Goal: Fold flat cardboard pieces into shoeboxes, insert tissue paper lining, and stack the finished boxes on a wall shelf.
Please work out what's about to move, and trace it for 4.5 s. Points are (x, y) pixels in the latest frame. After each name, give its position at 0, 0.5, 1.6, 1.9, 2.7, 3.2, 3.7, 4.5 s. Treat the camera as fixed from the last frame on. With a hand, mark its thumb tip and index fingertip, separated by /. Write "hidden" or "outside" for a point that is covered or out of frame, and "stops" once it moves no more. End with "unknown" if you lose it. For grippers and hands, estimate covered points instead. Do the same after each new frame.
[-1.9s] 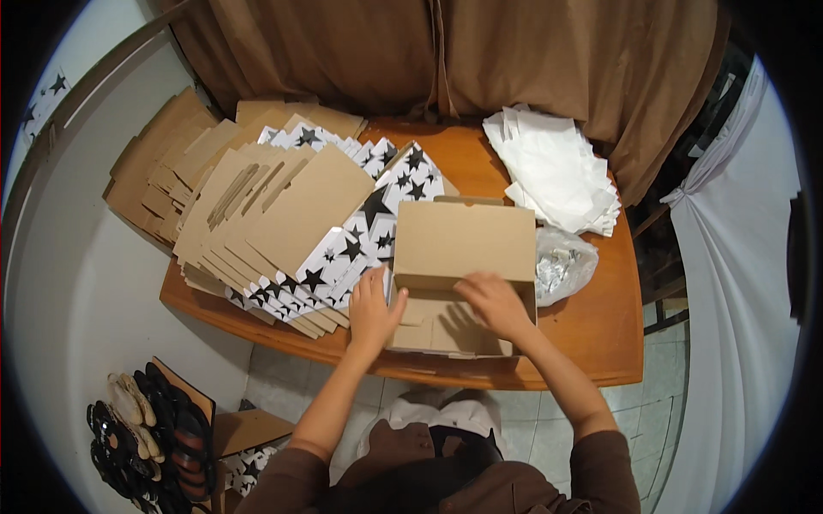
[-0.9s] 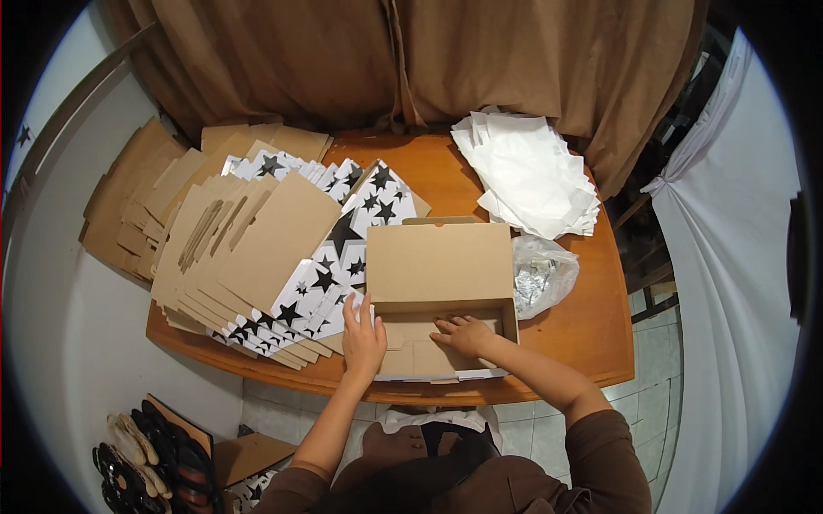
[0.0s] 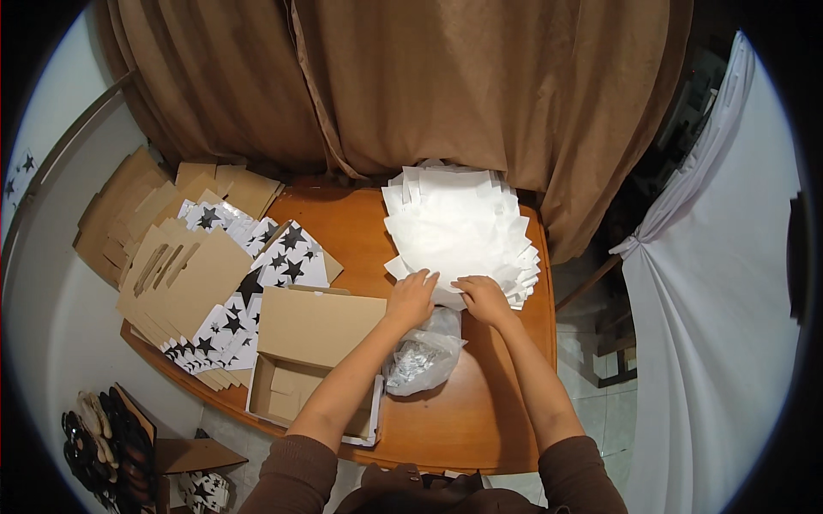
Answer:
white tissue paper sheet: (457, 244) (457, 275) (306, 377) (324, 371) (337, 389) stops
left hand: (430, 297)/(435, 277) (401, 281)/(402, 273) (296, 403)/(300, 381) (322, 398)/(322, 362) (327, 420)/(340, 387) (310, 415)/(323, 375) (303, 394)/(316, 370) (289, 385)/(298, 368)
right hand: (464, 295)/(454, 285) (491, 256)/(475, 245) (375, 388)/(355, 364) (325, 392)/(313, 364) (343, 418)/(339, 384) (382, 410)/(359, 380) (353, 400)/(339, 379) (388, 393)/(393, 375)

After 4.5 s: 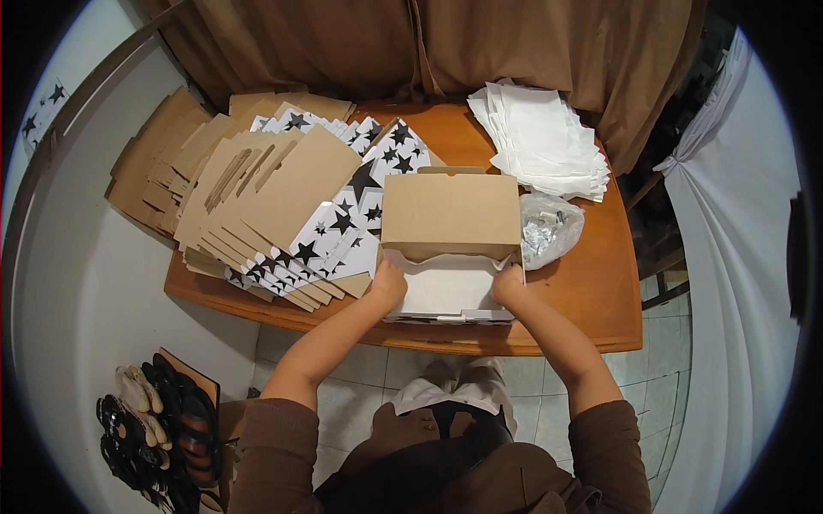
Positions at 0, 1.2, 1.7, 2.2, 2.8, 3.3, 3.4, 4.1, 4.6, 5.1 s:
small silica gel packet: hidden hidden (526, 232) (496, 246) (415, 287) stops
left hand: (392, 293)/(398, 276) (435, 287)/(419, 282) (528, 248)/(527, 235) (489, 252)/(486, 241) (377, 286)/(373, 283) (400, 294)/(383, 305) (396, 294)/(385, 303) (384, 312)/(386, 302) (395, 330)/(396, 318) (429, 325)/(435, 310)
right hand: (498, 287)/(498, 271) (497, 285)/(488, 284) (539, 237)/(537, 233) (504, 250)/(505, 242) (420, 262)/(411, 255) (390, 256)/(395, 257) (392, 257)/(396, 257) (491, 297)/(476, 286) (527, 328)/(520, 316) (543, 311)/(534, 299)

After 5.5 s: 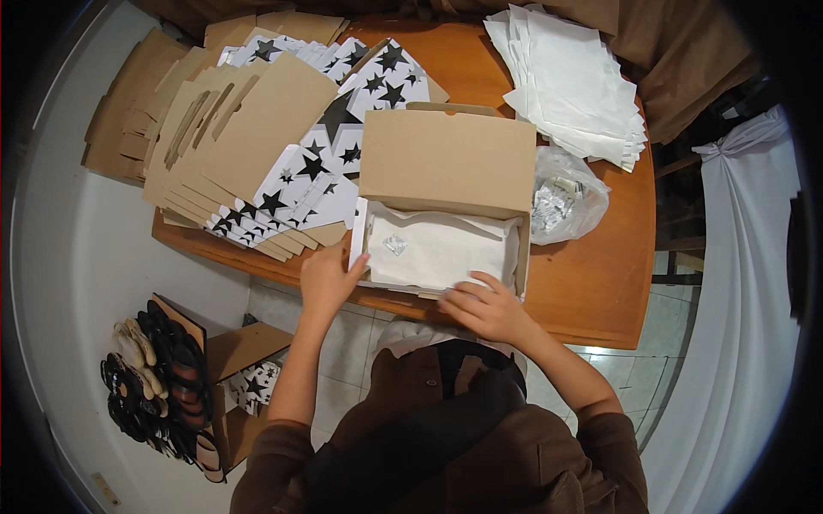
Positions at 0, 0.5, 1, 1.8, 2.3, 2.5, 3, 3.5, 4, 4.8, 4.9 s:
left hand: (362, 256)/(346, 249) (353, 256)/(349, 260) (386, 306)/(388, 288) (357, 290)/(363, 280) (355, 296)/(362, 282) (337, 276)/(336, 265) (370, 277)/(362, 262) (366, 270)/(357, 265) (372, 258)/(356, 241) (517, 302)/(509, 285) (517, 301)/(509, 287)
right hand: (459, 313)/(445, 299) (389, 299)/(373, 280) (435, 307)/(425, 288) (511, 307)/(509, 295) (517, 310)/(507, 296) (510, 302)/(505, 295) (362, 218)/(354, 214) (364, 208)/(369, 209) (415, 211)/(398, 201) (534, 253)/(512, 249) (530, 247)/(512, 245)

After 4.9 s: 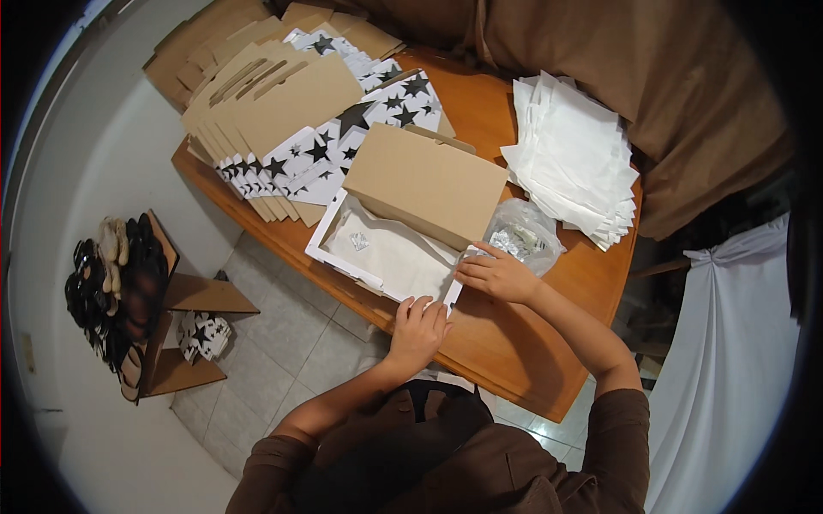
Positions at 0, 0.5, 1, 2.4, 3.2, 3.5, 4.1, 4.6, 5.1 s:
star-patterned cardboard shoebox: (409, 224) (405, 222) (407, 222) (411, 222) (410, 224) (409, 221) (389, 235) (389, 245) (392, 249)
left hand: (448, 326)/(443, 309) (448, 317)/(441, 314) (447, 315)/(439, 311) (377, 280)/(378, 278) (389, 209)/(393, 203) (385, 176)/(390, 162) (368, 170)/(374, 157) (348, 237)/(369, 229) (342, 269)/(364, 249)
right hand: (475, 281)/(459, 273) (475, 268)/(475, 266) (476, 257)/(478, 258) (395, 294)/(402, 297) (473, 188)/(478, 169) (476, 178)/(480, 150) (454, 216)/(451, 200) (413, 294)/(413, 274) (412, 305)/(406, 288)

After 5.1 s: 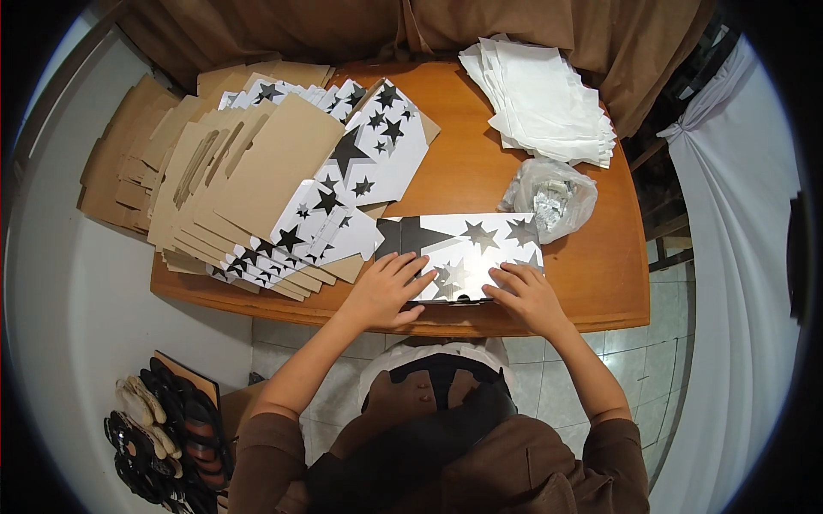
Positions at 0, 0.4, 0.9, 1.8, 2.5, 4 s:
left hand: (418, 305)/(433, 273) (424, 312)/(429, 298) (437, 313)/(437, 304) (446, 318)/(455, 315) (445, 314)/(455, 310) (460, 304)/(464, 283)
right hand: (503, 299)/(491, 288) (499, 307)/(501, 296) (487, 313)/(492, 304) (475, 318)/(474, 312) (478, 320)/(472, 308) (487, 230)/(492, 217)

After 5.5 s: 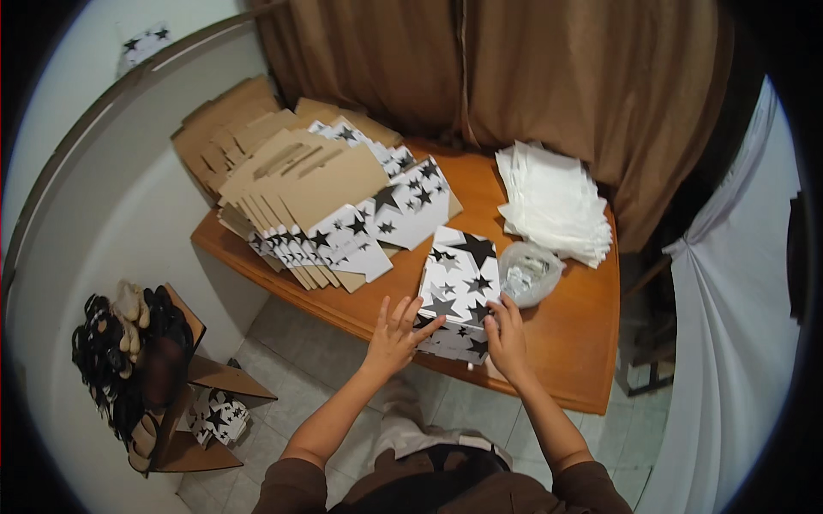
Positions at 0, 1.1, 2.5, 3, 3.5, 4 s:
star-patterned cardboard shoebox: (459, 290) (149, 94) (130, 20) stops
left hand: (411, 340)/(441, 313) (161, 156)/(151, 115) (132, 41)/(125, 14) (128, 47)/(123, 28) (134, 51)/(124, 39) (141, 64)/(133, 50)
right hand: (488, 320)/(492, 302) (193, 119)/(162, 107) (160, 18)/(137, 0) (148, 42)/(145, 16) (155, 46)/(143, 25) (158, 56)/(149, 39)

